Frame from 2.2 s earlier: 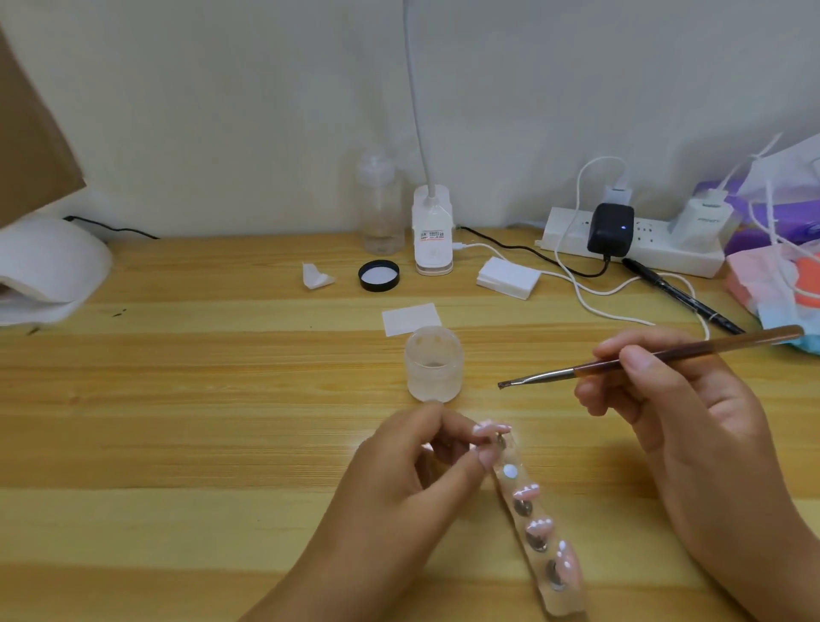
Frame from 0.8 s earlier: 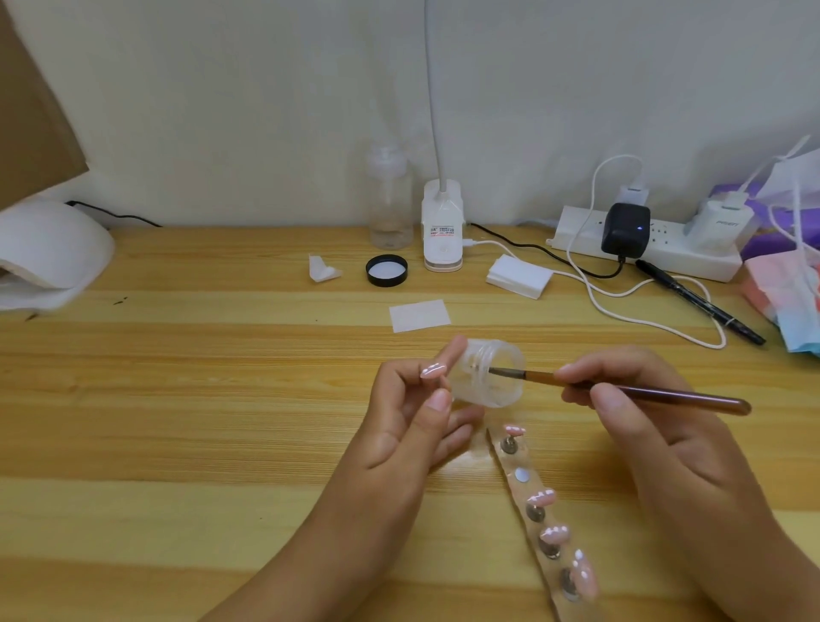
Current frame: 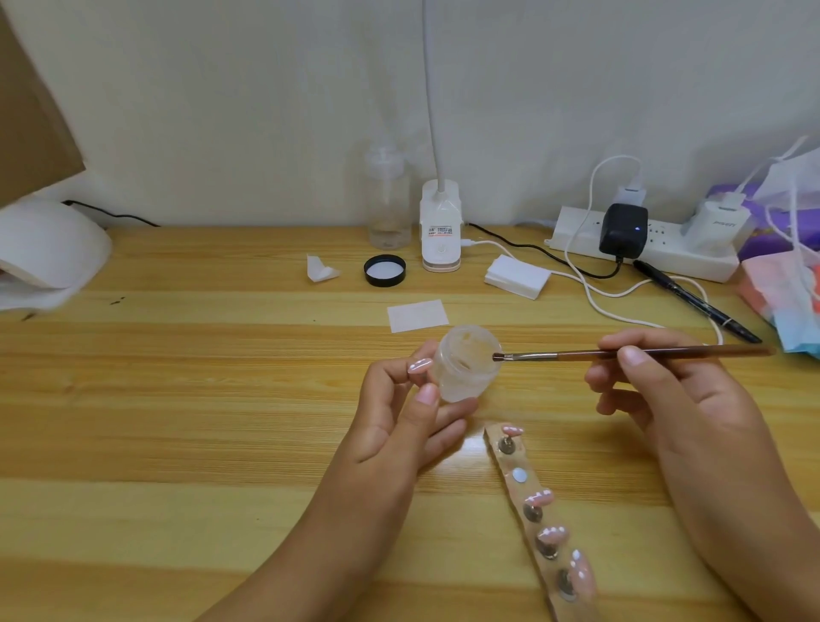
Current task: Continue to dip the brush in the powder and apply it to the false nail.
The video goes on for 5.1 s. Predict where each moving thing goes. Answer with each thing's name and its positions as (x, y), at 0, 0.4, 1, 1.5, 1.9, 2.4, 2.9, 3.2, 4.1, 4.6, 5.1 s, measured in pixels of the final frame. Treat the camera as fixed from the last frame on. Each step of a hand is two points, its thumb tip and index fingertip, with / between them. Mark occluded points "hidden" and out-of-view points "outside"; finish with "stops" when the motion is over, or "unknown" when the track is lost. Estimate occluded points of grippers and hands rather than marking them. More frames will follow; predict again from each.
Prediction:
brown-handled nail brush: (630, 354) (644, 350) (657, 375) (664, 353) (671, 344) (662, 352) (646, 367) (639, 377) (636, 387) (653, 385) (661, 379)
small translucent jar: (466, 363) (463, 362) (453, 359) (451, 370) stops
pink dotted false nail on metal stand: (419, 367) (420, 366) (417, 365) (499, 421) (364, 354) (485, 407) (490, 418) (489, 420) (479, 418) (485, 420) (488, 418)
left hand: (432, 385)/(450, 383) (432, 390)/(444, 372) (430, 379)/(443, 376) (503, 454)/(499, 427) (398, 358)/(391, 373) (488, 437)/(493, 425) (494, 447)/(495, 435) (498, 446)/(493, 436) (500, 448)/(493, 429) (504, 458)/(491, 437) (498, 454)/(489, 434)
right hand: (621, 350)/(601, 346) (630, 344)/(607, 340) (634, 389)/(596, 374) (661, 352)/(648, 351) (683, 345)/(623, 342) (681, 337)/(619, 348) (646, 375)/(598, 363) (628, 392)/(587, 385) (624, 398)/(576, 388) (633, 387)/(584, 378) (631, 396)/(603, 385)

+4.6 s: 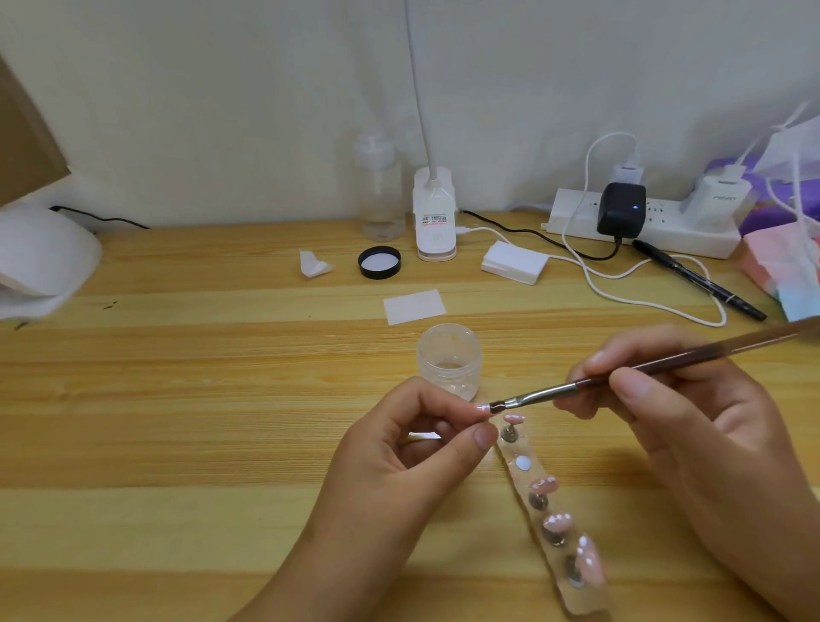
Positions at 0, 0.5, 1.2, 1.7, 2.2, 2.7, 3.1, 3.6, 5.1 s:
brown-handled nail brush: (657, 365) (665, 359) (663, 363) (671, 356) (669, 358) (662, 369) (656, 365) (649, 377) (658, 359)
left hand: (506, 447)/(492, 427) (499, 444)/(490, 424) (494, 438)/(490, 428) (492, 442)/(488, 428) (491, 438)/(488, 424) (488, 426)/(487, 421) (485, 430)/(485, 428) (485, 430)/(485, 431) (491, 430)/(490, 418)
right hand: (636, 369)/(585, 362) (635, 378)/(605, 368) (622, 386)/(601, 369) (617, 366)/(606, 368) (622, 372)/(605, 368) (632, 378)/(618, 365) (599, 378)/(598, 373) (593, 393)/(594, 390) (628, 372)/(608, 366)

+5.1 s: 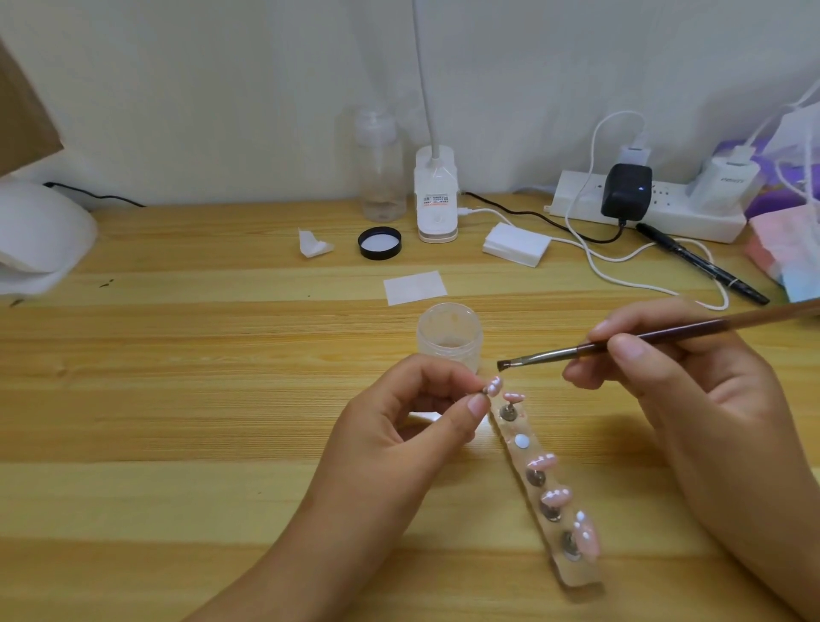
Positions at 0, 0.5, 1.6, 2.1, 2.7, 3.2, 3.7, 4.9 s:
brown-handled nail brush: (662, 335) (660, 340) (671, 323) (676, 323) (677, 323) (684, 322) (660, 323) (652, 354)
pink dotted false nail on metal stand: (493, 386) (486, 377) (521, 424) stops
pink dotted false nail on metal stand: (541, 463) (541, 463) (541, 463) (541, 463) (532, 447) (503, 415) (391, 333) (417, 345)
left hand: (492, 406)/(490, 394) (495, 404)/(489, 392) (532, 439)/(527, 434) (518, 449)/(520, 449) (555, 478)/(533, 450) (526, 438)/(518, 426) (421, 343)/(425, 332) (433, 363)/(448, 360)
right hand: (631, 348)/(610, 343) (607, 357)/(591, 345) (622, 330)/(595, 324) (637, 329)/(598, 321) (627, 330)/(603, 324) (635, 333)/(628, 315) (651, 330)/(607, 301) (610, 365)/(577, 358)

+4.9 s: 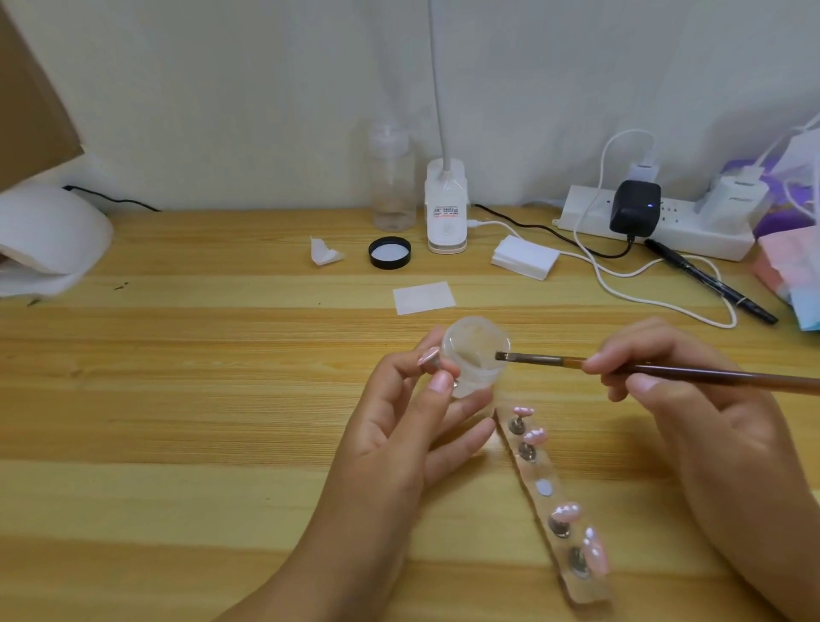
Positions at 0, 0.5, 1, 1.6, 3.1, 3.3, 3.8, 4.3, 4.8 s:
brown-handled nail brush: (662, 372) (661, 337) (660, 340) (658, 339) (659, 347) (658, 351) (652, 351) (662, 346) (666, 354)
pink dotted false nail on metal stand: (429, 357) (431, 358) (433, 360) (510, 402) (509, 405) (508, 407) (502, 401) (515, 417) (519, 413)
left hand: (444, 375)/(459, 373) (448, 377)/(459, 375) (460, 382)/(457, 371) (520, 432)/(521, 412) (519, 436)/(511, 428) (519, 433)/(512, 429) (516, 432)/(506, 427) (524, 433)/(527, 425) (526, 434)/(530, 431)
right hand: (620, 382)/(587, 373) (630, 341)/(597, 318) (622, 337)/(600, 332) (646, 349)/(618, 339) (659, 338)/(625, 345) (663, 342)/(628, 349) (659, 338)/(621, 350) (669, 332)/(630, 348) (643, 336)/(649, 369)

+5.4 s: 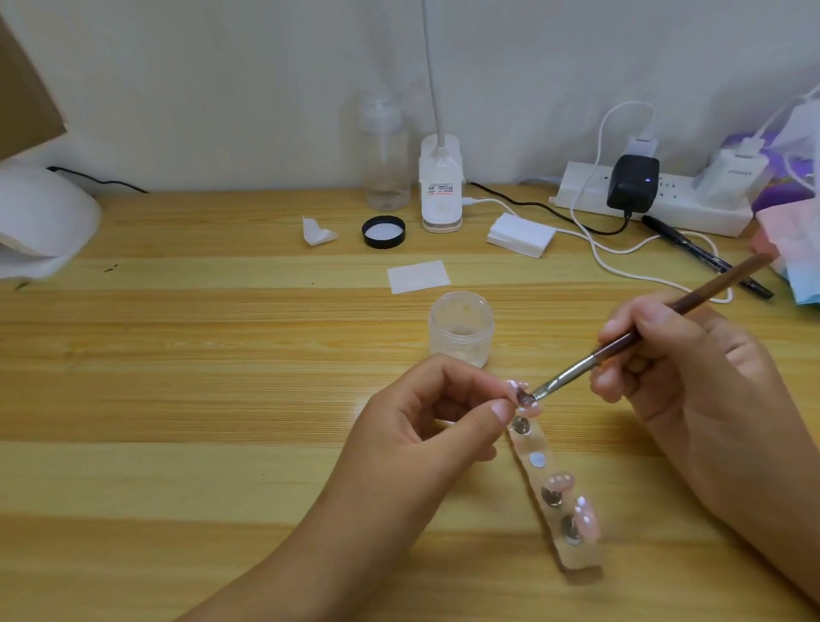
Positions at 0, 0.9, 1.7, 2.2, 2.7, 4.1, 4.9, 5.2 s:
brown-handled nail brush: (648, 327) (654, 328) (651, 325) (650, 326) (661, 320) (667, 324) (651, 314) (666, 306)
pink dotted false nail on metal stand: (516, 390) (516, 390) (515, 392) (511, 393) (509, 381) (517, 387) (529, 404) (532, 403)
left hand: (518, 412)/(526, 408) (511, 409)/(519, 410) (509, 414)/(508, 409) (506, 416)/(506, 410) (513, 394)/(516, 391) (511, 399)/(525, 400) (524, 417)/(532, 417) (526, 420)/(531, 416)
right hand: (636, 309)/(616, 345) (639, 298)/(623, 340) (649, 308)/(605, 337) (644, 306)/(597, 332) (646, 299)/(627, 331) (657, 304)/(620, 317) (636, 322)/(608, 330) (655, 313)/(631, 318)

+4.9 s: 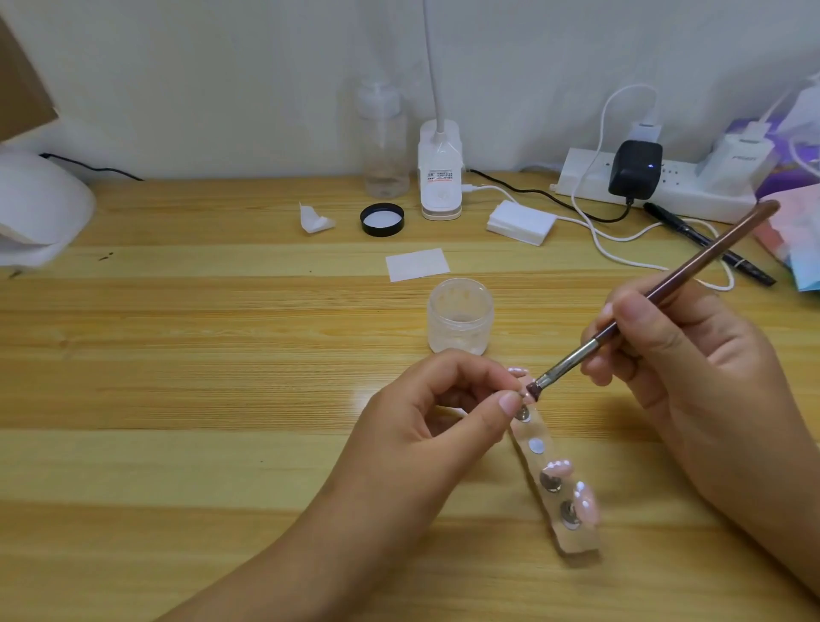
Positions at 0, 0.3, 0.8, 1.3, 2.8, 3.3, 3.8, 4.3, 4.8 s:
brown-handled nail brush: (653, 298) (669, 289) (666, 283) (667, 286) (693, 283) (689, 285) (686, 287) (682, 289) (638, 332)
pink dotted false nail on metal stand: (528, 391) (531, 391) (494, 359) (553, 428) (561, 420) stops
pink dotted false nail on metal stand: (556, 469) (556, 469) (556, 469) (556, 469) (520, 397) (477, 365) (439, 337) (405, 311) (421, 316)
left hand: (524, 402)/(532, 403) (525, 405)/(531, 402) (511, 385)/(521, 373) (562, 440)/(561, 449) (534, 443)/(545, 408) unknown
right hand: (638, 306)/(610, 315) (658, 297)/(633, 302) (654, 285)/(625, 288) (649, 289)/(626, 297) (646, 282)/(601, 269) unknown

